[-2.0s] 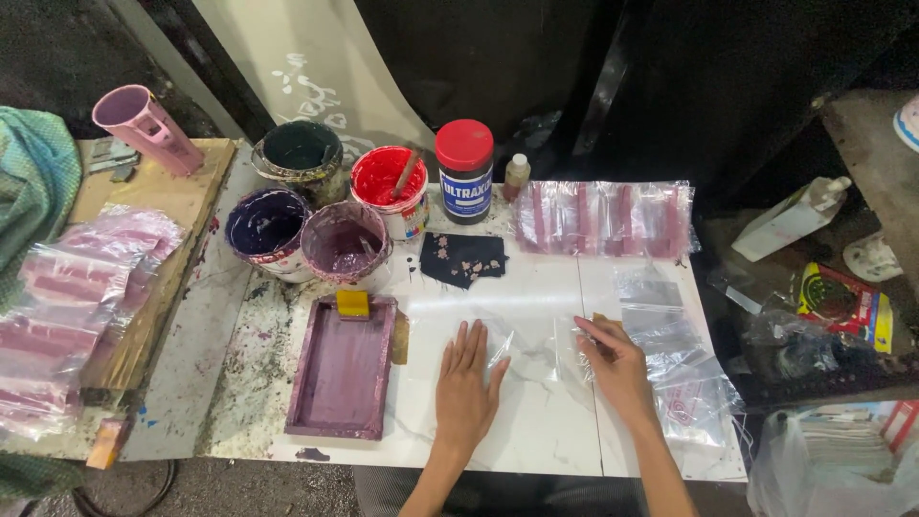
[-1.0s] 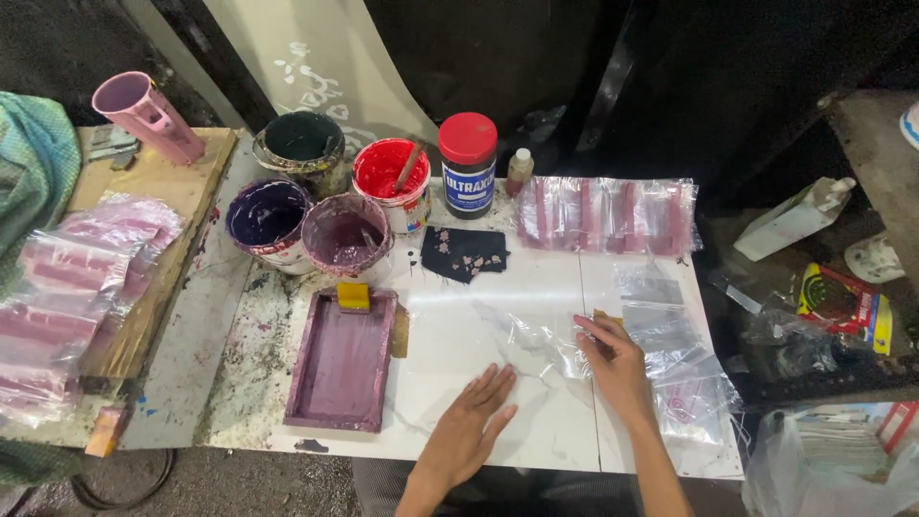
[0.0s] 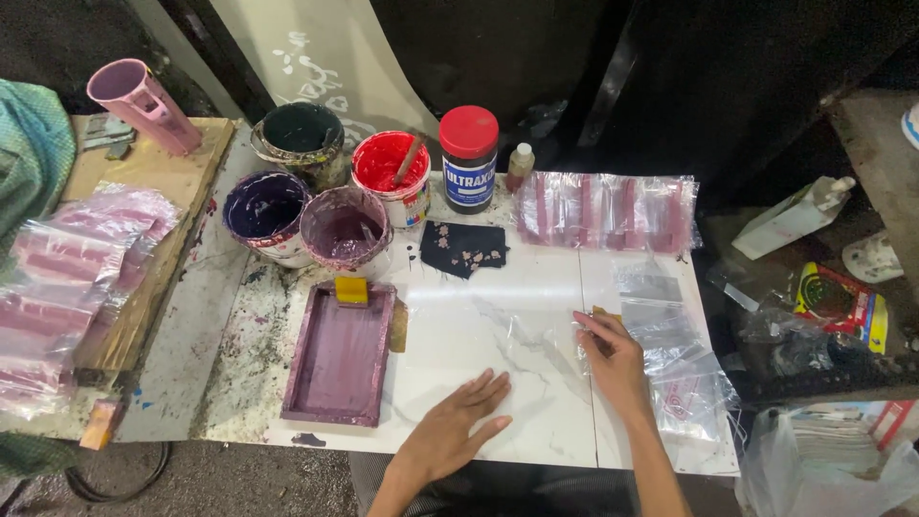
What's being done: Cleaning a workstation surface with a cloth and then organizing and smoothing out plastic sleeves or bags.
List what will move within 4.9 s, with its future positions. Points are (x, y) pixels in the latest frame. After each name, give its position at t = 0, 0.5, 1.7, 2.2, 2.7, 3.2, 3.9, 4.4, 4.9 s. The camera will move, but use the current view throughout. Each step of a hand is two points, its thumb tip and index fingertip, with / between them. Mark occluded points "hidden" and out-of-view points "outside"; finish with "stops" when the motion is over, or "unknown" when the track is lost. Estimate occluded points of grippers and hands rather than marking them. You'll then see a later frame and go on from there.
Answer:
left hand: (506, 423)/(511, 386) (485, 379)/(488, 362) (518, 377)/(499, 334) (512, 363)/(498, 327) (539, 393)/(528, 348) (548, 399)/(515, 346) (546, 399)/(534, 354) (541, 379)/(512, 335) (529, 358)/(507, 321)

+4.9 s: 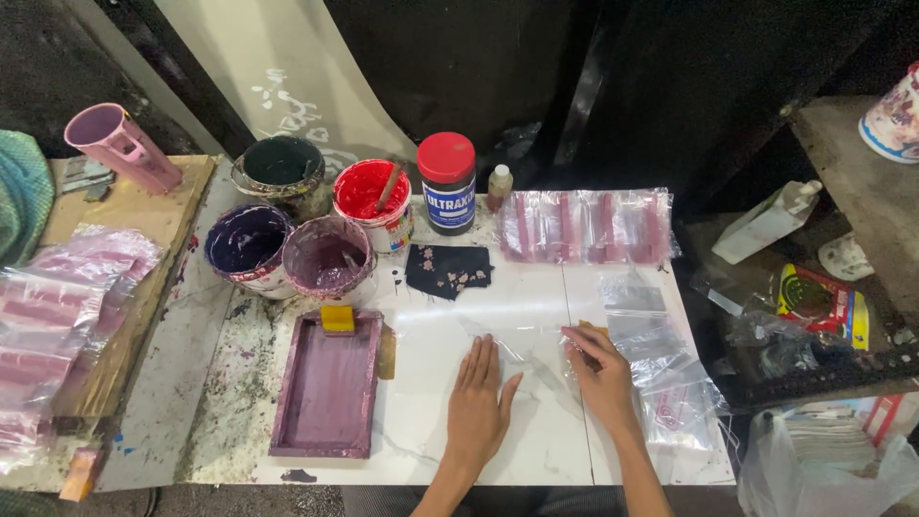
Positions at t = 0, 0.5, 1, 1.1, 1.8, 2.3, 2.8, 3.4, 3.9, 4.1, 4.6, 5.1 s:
left hand: (519, 379)/(495, 342) (543, 374)/(516, 337) (531, 372)/(500, 332) (556, 391)/(525, 346) (568, 408)/(534, 363) (562, 409)/(537, 367) (571, 404)/(542, 367) (575, 424)/(546, 378) (560, 429)/(536, 384) (547, 411)/(542, 382) stops

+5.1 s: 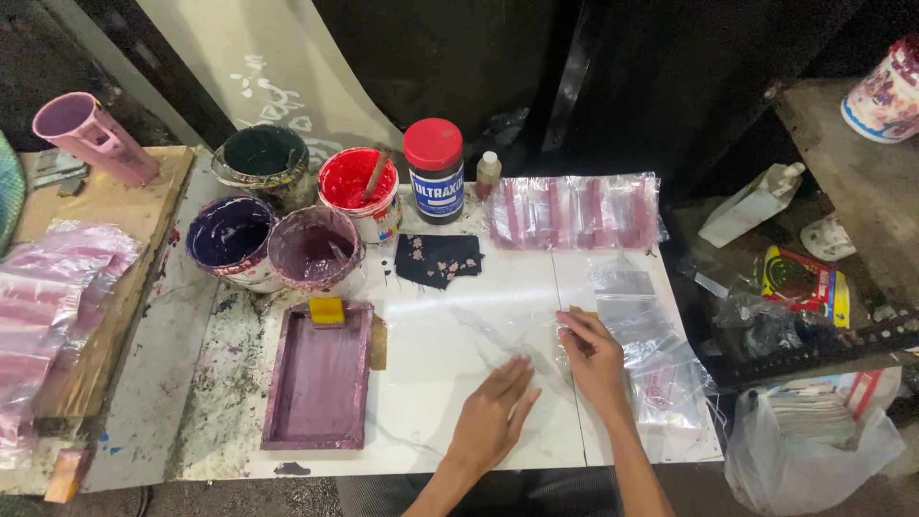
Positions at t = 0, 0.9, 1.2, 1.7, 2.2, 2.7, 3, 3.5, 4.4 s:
left hand: (538, 396)/(533, 369) (543, 363)/(519, 328) (545, 363)/(520, 327) (561, 365)/(531, 324) (563, 364)/(538, 324) (552, 362)/(532, 328) (552, 363)/(533, 329) (554, 363)/(533, 328) (546, 361)/(534, 329)

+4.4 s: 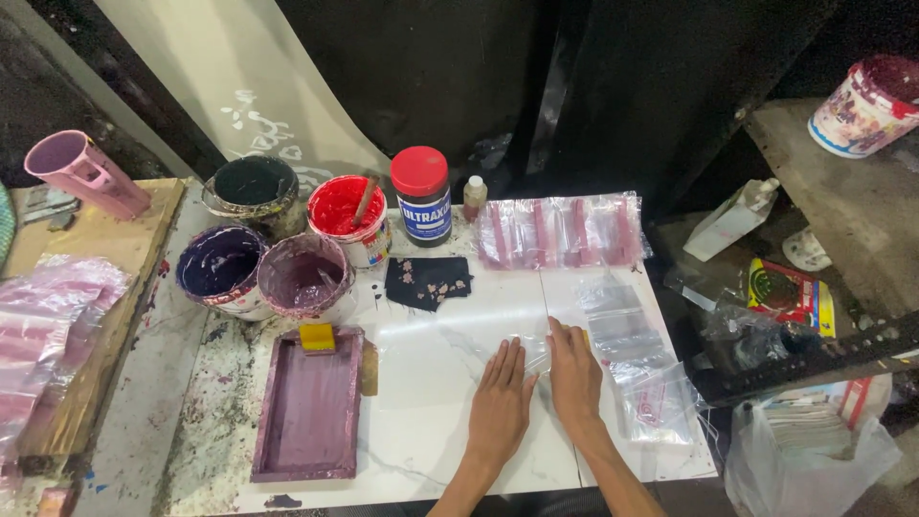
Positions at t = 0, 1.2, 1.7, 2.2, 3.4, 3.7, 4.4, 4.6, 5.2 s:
left hand: (535, 379)/(523, 347) (530, 379)/(523, 348) (533, 381)/(522, 346) (534, 380)/(521, 346) (537, 371)/(534, 341) (546, 409)/(559, 373) (508, 404)/(524, 379) stops
right hand: (552, 341)/(552, 320) (553, 348)/(556, 321) (553, 353)/(559, 319) (552, 353)/(560, 322) (561, 347)/(561, 319) (567, 345)/(560, 319) (557, 372)/(561, 330) stops

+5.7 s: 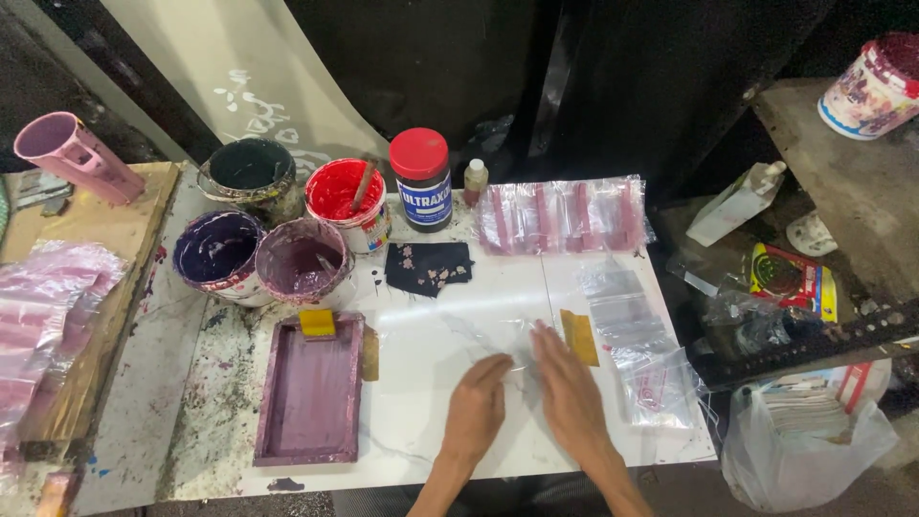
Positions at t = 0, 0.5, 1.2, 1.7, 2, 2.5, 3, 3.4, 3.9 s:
left hand: (493, 383)/(510, 359) (459, 377)/(474, 351) stops
right hand: (536, 368)/(532, 329) (519, 395)/(527, 351) (485, 416)/(477, 367) (485, 411)/(476, 361) (496, 404)/(487, 363) (518, 362)/(523, 321) (534, 348)/(559, 313) (512, 349)/(524, 311) (505, 365)/(514, 323)

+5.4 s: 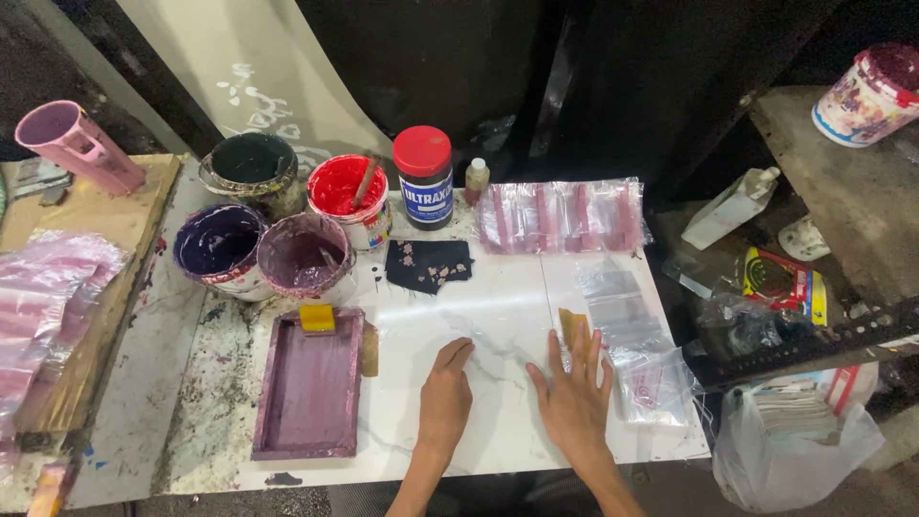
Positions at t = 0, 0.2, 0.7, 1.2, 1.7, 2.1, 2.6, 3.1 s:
left hand: (452, 374)/(467, 347) (458, 372)/(468, 343) (575, 424)/(570, 381) (552, 389)/(546, 352) (552, 393)/(533, 350) (550, 409)/(546, 369) (574, 423)/(557, 371) (571, 413)/(568, 385)
right hand: (532, 367)/(554, 332) (539, 359)/(573, 326) (590, 326)/(597, 290) (585, 327)/(578, 309) (581, 329)/(579, 312) (574, 332)/(574, 313) (577, 329)/(575, 314) (566, 337)/(557, 315)

